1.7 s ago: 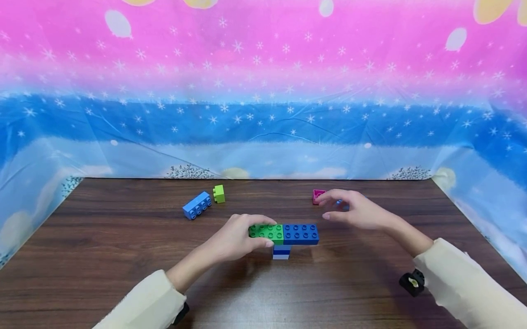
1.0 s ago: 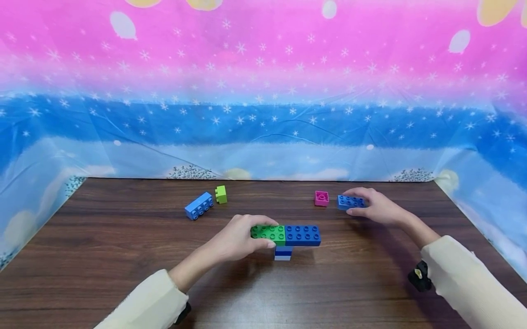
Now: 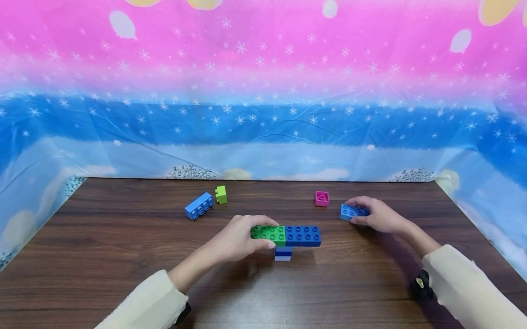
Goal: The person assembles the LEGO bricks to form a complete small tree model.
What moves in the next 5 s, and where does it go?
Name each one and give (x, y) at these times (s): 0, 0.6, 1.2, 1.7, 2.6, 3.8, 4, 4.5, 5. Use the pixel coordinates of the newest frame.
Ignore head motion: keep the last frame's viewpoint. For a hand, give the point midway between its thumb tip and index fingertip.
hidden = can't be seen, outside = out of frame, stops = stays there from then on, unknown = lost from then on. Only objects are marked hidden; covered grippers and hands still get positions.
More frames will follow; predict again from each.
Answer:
light blue 2x4 brick: (354, 212) (347, 209) (315, 219) (300, 228) (295, 228) stops
right hand: (339, 208) (331, 205) (301, 217) (285, 227) (280, 227) (280, 226) (281, 226) (283, 226) (293, 224)

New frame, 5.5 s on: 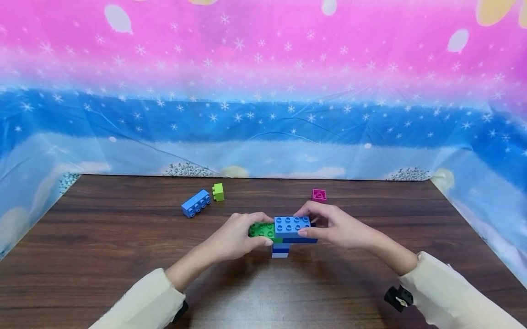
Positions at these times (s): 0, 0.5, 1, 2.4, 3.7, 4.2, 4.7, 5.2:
lime green 2x2 brick: (218, 192) (218, 192) (218, 192) (217, 191) (224, 198) (238, 209) (256, 221) (265, 224)
left hand: (268, 228) (268, 227) (269, 228) (221, 187) (225, 193) (240, 205) (260, 217) (269, 224)

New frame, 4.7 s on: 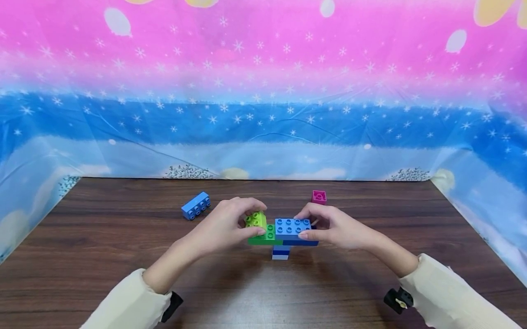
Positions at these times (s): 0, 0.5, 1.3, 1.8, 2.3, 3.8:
lime green 2x2 brick: (256, 222) (265, 226) stops
left hand: (260, 219) (269, 225) (267, 224) (268, 225) (268, 225) (250, 209)

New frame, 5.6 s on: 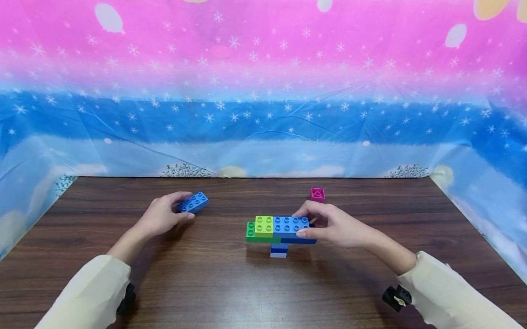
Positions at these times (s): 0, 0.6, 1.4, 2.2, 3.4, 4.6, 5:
light blue 2x4 brick: (194, 204) (193, 204) (200, 199) (247, 202) (283, 220) stops
left hand: (192, 200) (190, 203) (195, 198) (237, 202) (273, 217) stops

